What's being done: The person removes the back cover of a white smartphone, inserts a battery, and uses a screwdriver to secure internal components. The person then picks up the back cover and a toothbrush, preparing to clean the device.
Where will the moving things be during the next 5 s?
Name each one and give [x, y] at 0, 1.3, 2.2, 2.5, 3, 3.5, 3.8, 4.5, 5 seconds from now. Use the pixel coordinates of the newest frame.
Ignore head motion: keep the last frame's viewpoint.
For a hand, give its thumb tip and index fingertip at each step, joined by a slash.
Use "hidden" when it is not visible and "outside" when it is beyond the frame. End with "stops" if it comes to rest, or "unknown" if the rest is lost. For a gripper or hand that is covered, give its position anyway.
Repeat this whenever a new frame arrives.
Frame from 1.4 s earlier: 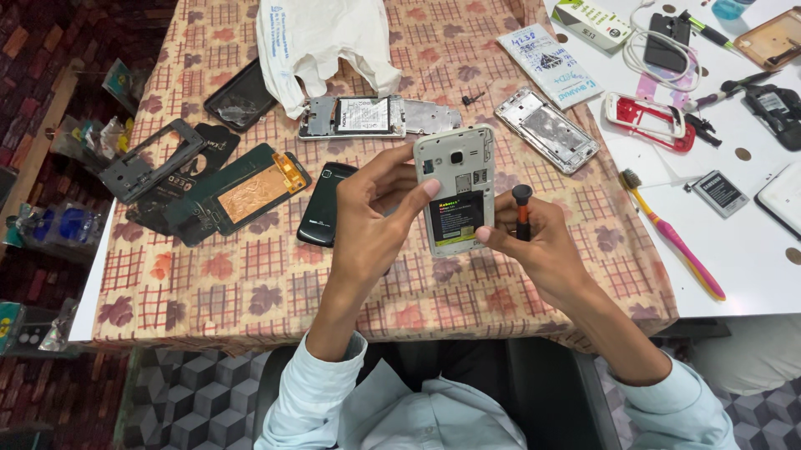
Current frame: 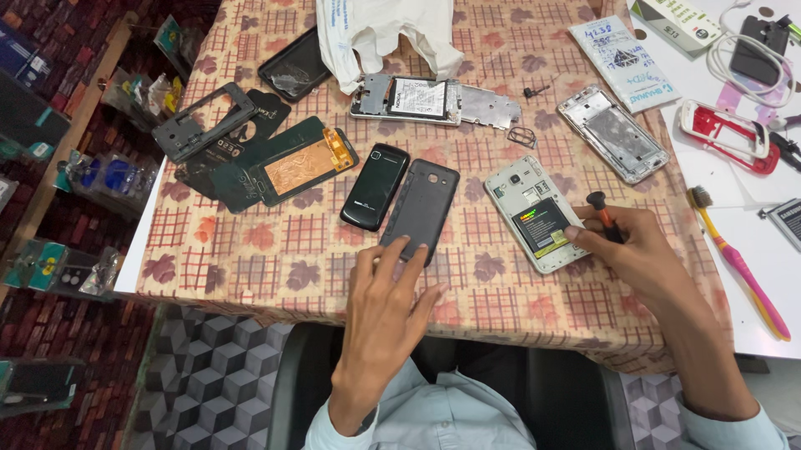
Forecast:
white smartphone with exposed battery: [537, 214] [524, 227] [502, 226] [501, 229] [497, 226] stops
orange and black screwdriver: [609, 225] [591, 240] [598, 223] [598, 223] [601, 226] [597, 228] [591, 237] [598, 230] [602, 225]
left hand: [436, 290]/[419, 251] [489, 224]/[472, 176] [459, 204]/[453, 194] [455, 200]/[455, 200] [449, 198]/[448, 197] [443, 197]/[442, 197] [441, 196]/[439, 194] [439, 197]/[439, 194] [445, 207]/[450, 194]
right hand: [566, 234]/[576, 227] [556, 248]/[562, 243] [572, 233]/[563, 227] [573, 232]/[564, 226] [570, 239]/[561, 217] [562, 244]/[556, 223] [558, 258]/[552, 224] [560, 251]/[560, 211] [566, 245]/[564, 210]

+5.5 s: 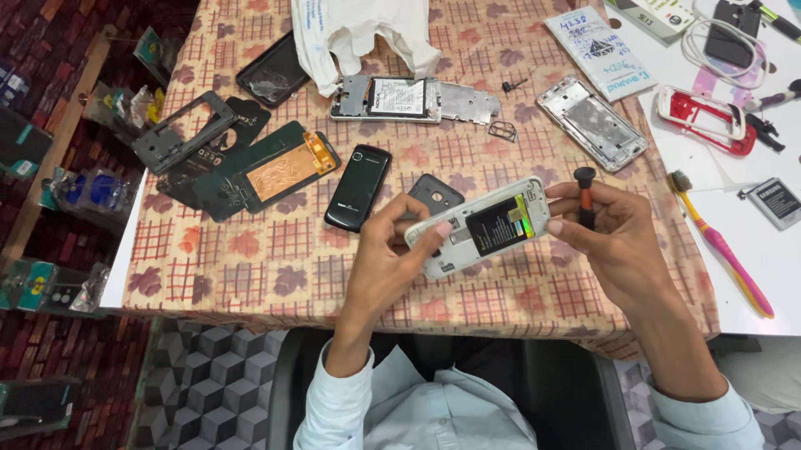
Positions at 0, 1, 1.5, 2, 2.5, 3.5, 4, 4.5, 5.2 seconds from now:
white smartphone with exposed battery: [479, 229] [502, 255] [504, 257] [504, 271] [504, 314] [517, 257] [509, 252] stops
orange and black screwdriver: [586, 207] [585, 235] [588, 241] [603, 247] [573, 317] [575, 269] [564, 264] [556, 260] [591, 195]
black phone back cover: [419, 219] [419, 219] [419, 219] [419, 219] [419, 219] [412, 230] [415, 225] [431, 223] [358, 213]
left hand: [448, 226]/[434, 223] [490, 267]/[483, 249] [493, 270]/[489, 251] [491, 276]/[489, 240] [505, 305]/[508, 269] [410, 282]/[395, 252] [416, 270]/[392, 215] [415, 271]/[369, 202] [345, 280]/[368, 216]
right hand: [554, 225]/[552, 194] [546, 236]/[541, 222] [550, 240]/[545, 228] [551, 263]/[552, 207] [549, 335]/[511, 273] [552, 290]/[538, 228] [535, 287]/[530, 226] [533, 294]/[529, 229] [579, 201]/[580, 179]

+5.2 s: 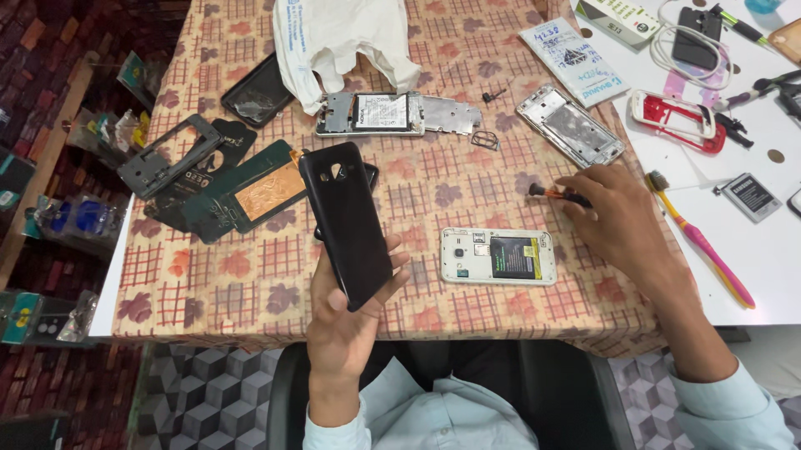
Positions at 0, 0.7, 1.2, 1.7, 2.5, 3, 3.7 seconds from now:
orange and black screwdriver: [573, 198] [567, 234] [549, 229] stops
black phone back cover: [347, 225] [342, 270] [356, 271] [380, 264] [377, 279] [385, 298] [387, 308]
pink and yellow toothbrush: [700, 240] [700, 240] [700, 240] [688, 226] [674, 225] [546, 328] [442, 359]
left hand: [336, 293]/[357, 227] [392, 318]/[337, 225] [402, 321]/[359, 232] [415, 321]/[374, 237] [415, 306]/[405, 239] [392, 303]/[375, 238] [330, 289]/[384, 226]
right hand: [563, 204]/[562, 183] [562, 275]/[550, 234] [565, 252]/[524, 221] [667, 212]/[667, 181] [671, 210]/[661, 182] [526, 331]/[506, 309] [421, 361]/[378, 337]

